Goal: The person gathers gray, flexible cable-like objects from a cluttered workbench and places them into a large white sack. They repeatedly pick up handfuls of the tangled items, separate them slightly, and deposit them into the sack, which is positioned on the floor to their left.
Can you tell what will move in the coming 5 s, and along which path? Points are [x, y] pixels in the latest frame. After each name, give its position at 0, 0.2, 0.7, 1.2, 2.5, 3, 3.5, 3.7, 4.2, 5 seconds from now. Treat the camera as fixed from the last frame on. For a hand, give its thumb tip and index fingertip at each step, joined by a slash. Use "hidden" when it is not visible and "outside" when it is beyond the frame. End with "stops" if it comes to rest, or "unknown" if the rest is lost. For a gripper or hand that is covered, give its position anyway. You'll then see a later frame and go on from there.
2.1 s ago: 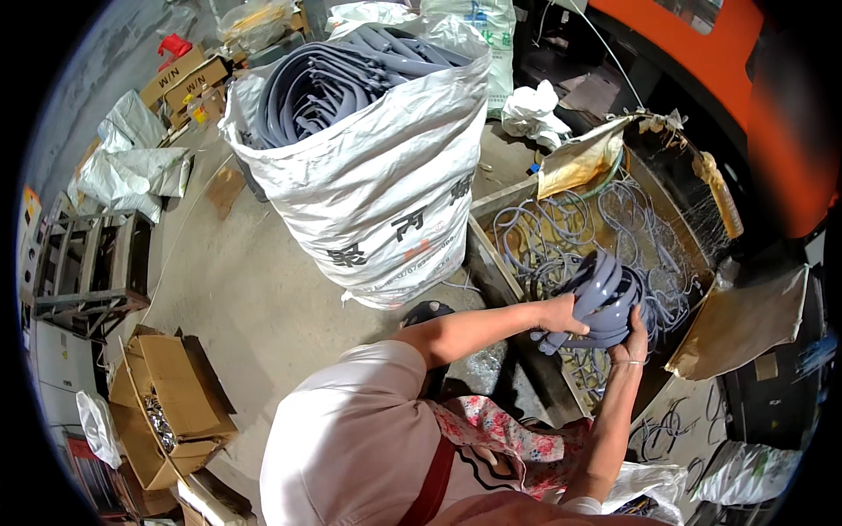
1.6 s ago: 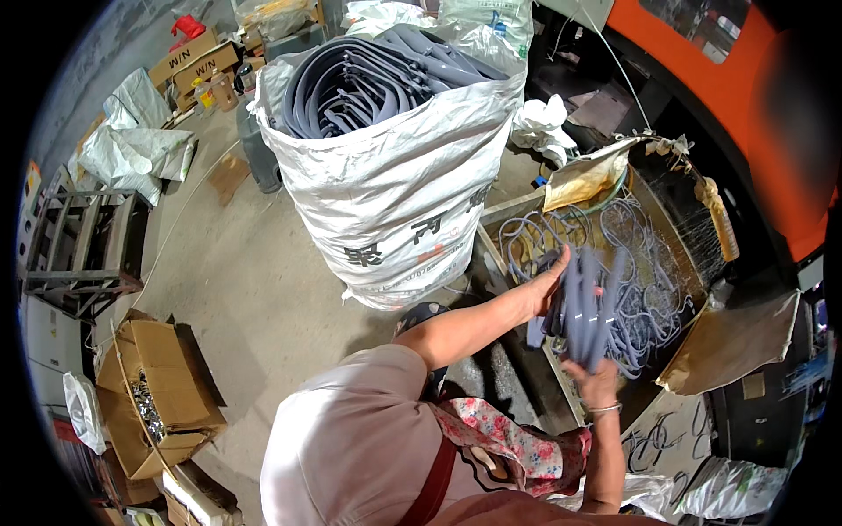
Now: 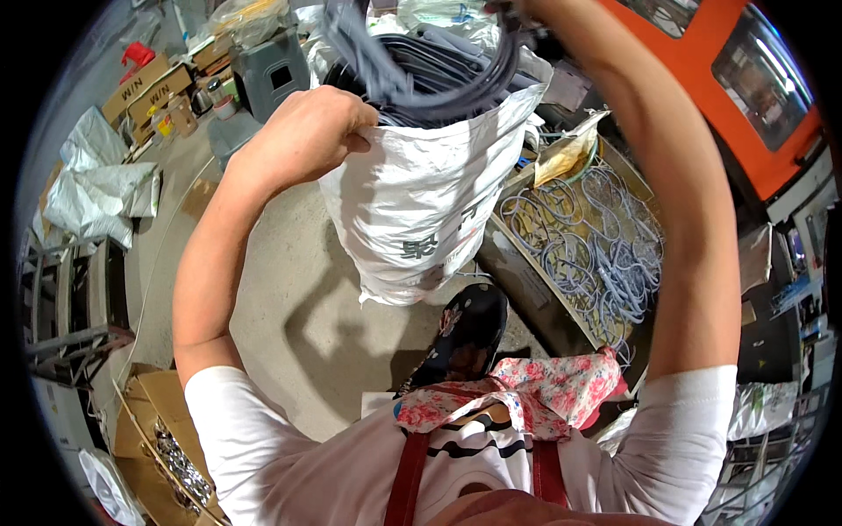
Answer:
first bundle of gray curved plastic bands: [421, 66] [379, 66] [392, 81] [482, 104] hidden hidden hidden hidden hidden hidden
second bundle of gray curved plastic bands: hidden hidden hidden hidden [615, 254] [567, 249] [557, 193] [594, 230] [595, 239] [554, 213]
left hand: [351, 151]/[351, 132] [357, 150]/[350, 127] [322, 81]/[314, 70] [438, 126]/[439, 93] [586, 299]/[588, 284] [577, 243]/[580, 252] [573, 221]/[570, 228] [596, 253]/[594, 248] [595, 256]/[590, 250] [568, 213]/[567, 211]
right hand: outside/[485, 1] [401, 43]/[418, 34] [404, 75]/[430, 43] [608, 97]/[606, 94] [607, 266]/[601, 275] [593, 297]/[599, 302] [619, 308]/[619, 301] [624, 297]/[622, 291] [623, 249]/[626, 240] [612, 287]/[617, 289]

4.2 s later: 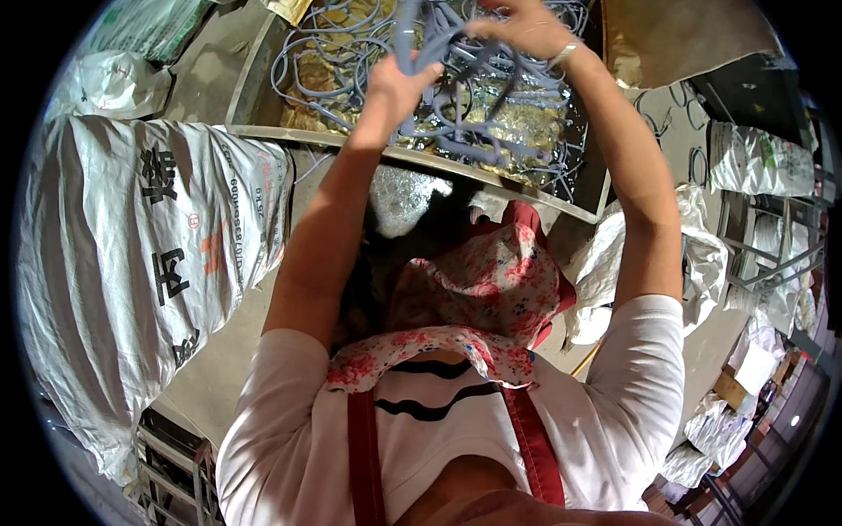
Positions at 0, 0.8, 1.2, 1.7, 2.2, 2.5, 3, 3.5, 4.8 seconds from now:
second bundle of gray curved plastic bands: [424, 39] [317, 58] [409, 40] [353, 55] [347, 52] [360, 49] [333, 66] [304, 59] [361, 50]
thin gray plastic scrap strip: hidden hidden hidden hidden [430, 150] [409, 69] [715, 233] hidden hidden
left hand: [440, 68]/[429, 58] [339, 40]/[340, 33] [429, 68]/[424, 53] [347, 32]/[359, 42] [333, 32]/[345, 40] [339, 31]/[349, 39] [289, 43]/[298, 45] [321, 39]/[318, 29] [378, 60]/[382, 53]
right hand: [491, 29]/[491, 9] [510, 89]/[522, 84] [453, 36]/[455, 11] [417, 99]/[419, 88] [416, 103]/[422, 127] [404, 60]/[433, 56] [717, 220]/[733, 211] [507, 127]/[509, 116] [448, 26]/[452, 36]

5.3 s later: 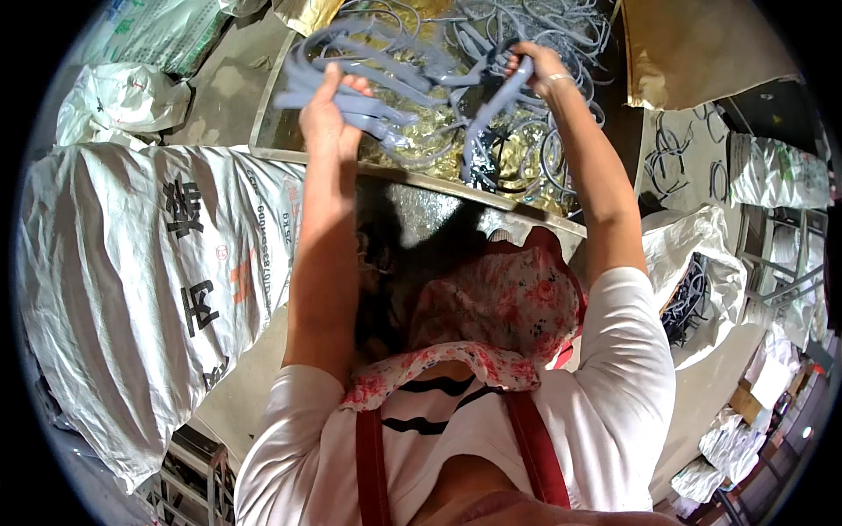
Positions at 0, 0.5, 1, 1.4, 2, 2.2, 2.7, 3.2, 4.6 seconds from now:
second bundle of gray curved plastic bands: [353, 85] [353, 77] [410, 73] [399, 82] [367, 81] [333, 82] [397, 79] [362, 93] [366, 83]
left hand: [340, 68]/[347, 72] [391, 78]/[390, 75] [447, 92]/[442, 66] [428, 85]/[418, 64] [367, 69]/[374, 68] [312, 71]/[318, 60] [422, 91]/[413, 84] [353, 73]/[361, 70] [381, 68]/[382, 64]
right hand: [516, 46]/[514, 51] [529, 46]/[536, 46] [459, 20]/[452, 23] [430, 28]/[407, 24] [503, 99]/[497, 85] [529, 123]/[533, 121] [505, 71]/[511, 60] [507, 166]/[512, 161] [601, 85]/[603, 89]

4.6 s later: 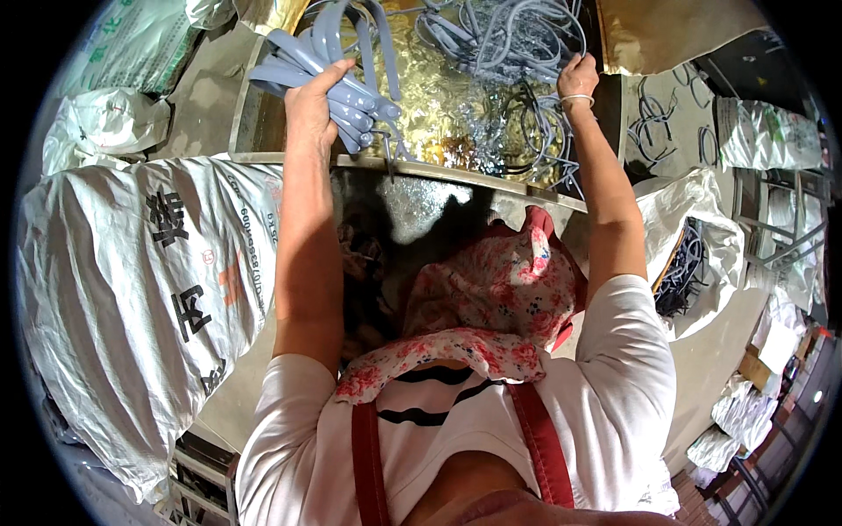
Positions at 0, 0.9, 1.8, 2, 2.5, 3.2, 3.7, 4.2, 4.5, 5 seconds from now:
second bundle of gray curved plastic bands: [331, 76] [372, 80] [323, 70] [346, 77] [357, 91] [391, 109] [394, 117] [389, 129] [400, 129] [400, 136]
left hand: [344, 59]/[346, 56] [371, 64]/[379, 65] [296, 55]/[301, 51] [292, 58]/[308, 57] [314, 59]/[326, 56] [348, 70]/[380, 67] [363, 81]/[399, 74] [307, 72]/[350, 69] [306, 68]/[343, 64] [315, 77]/[347, 74]
right hand: [573, 54]/[575, 59] [448, 37]/outside [438, 91]/[450, 55] [474, 103]/[464, 90] [712, 228]/[739, 218] [491, 82]/[444, 112] [507, 94]/[449, 114] [496, 112]/[447, 133] [500, 126]/[457, 142] [488, 132]/[454, 144]

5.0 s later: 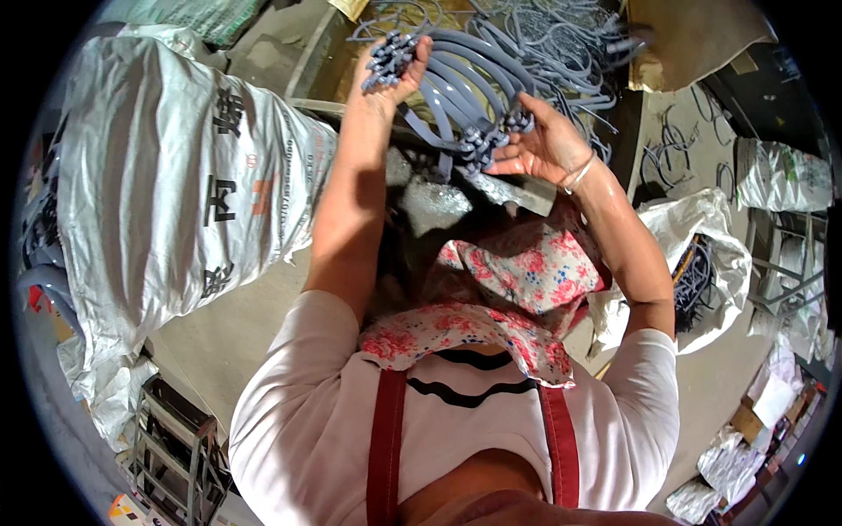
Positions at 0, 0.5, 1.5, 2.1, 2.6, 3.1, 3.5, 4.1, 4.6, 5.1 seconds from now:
second bundle of gray curved plastic bands: [450, 92] [463, 95] [462, 91] [461, 84] [467, 81] [438, 79] [434, 80] [438, 76] [465, 45] [474, 38]
left hand: [386, 37]/[414, 39] [401, 47]/[437, 54] [414, 48]/[443, 60] [413, 48]/[436, 57] [402, 23]/[414, 35] [392, 20]/[413, 21] [398, 22]/[423, 25] [413, 36]/[435, 43] [411, 77]/[438, 66] [410, 80]/[443, 69]
right hand: [523, 92]/[494, 107] [523, 89]/[486, 104] [521, 70]/[491, 89] [524, 64]/[493, 85] [548, 87]/[521, 99] [530, 87]/[495, 92] [525, 90]/[490, 94] [528, 93]/[495, 88] [522, 105]/[498, 104] [524, 118]/[519, 89]

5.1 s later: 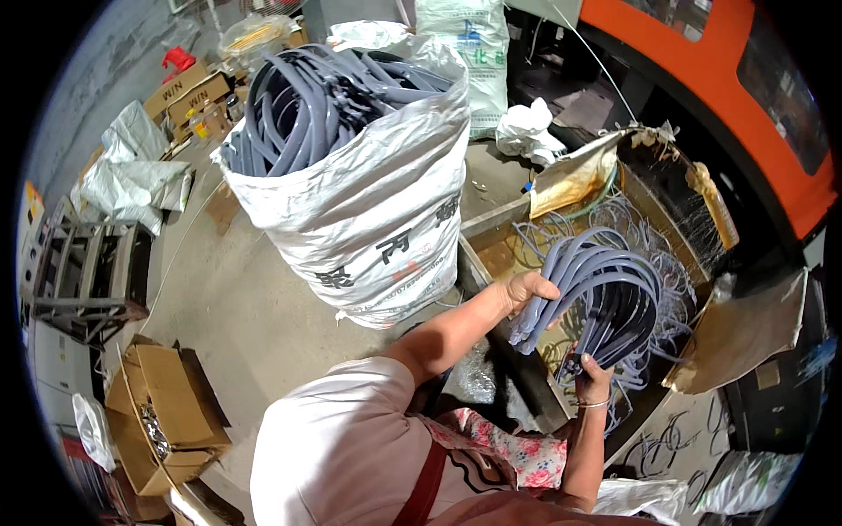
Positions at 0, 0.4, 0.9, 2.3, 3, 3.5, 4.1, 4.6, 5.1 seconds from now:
second bundle of gray curved plastic bands: [595, 292] [611, 271] [567, 176] [339, 77] [336, 129] [319, 90] [478, 159] hidden hidden
single gray curved plastic band: hidden hidden hidden hidden hidden hidden hidden [576, 338] [553, 314]
left hand: [554, 294]/[570, 299] [569, 265]/[564, 235] [479, 272]/[432, 119] [304, 155]/[268, 84] [298, 70]/[312, 56] [257, 62]/[267, 44] [446, 220]/[474, 205] [558, 314]/[556, 320] [550, 303]/[551, 310]
right hand: [586, 356]/[593, 338] [602, 342]/[610, 322] [572, 285]/[578, 245] [417, 5]/outside [323, 116]/[331, 70] [598, 297]/[593, 288] [623, 360]/[623, 362] [555, 356]/[558, 353] [557, 345]/[574, 324]

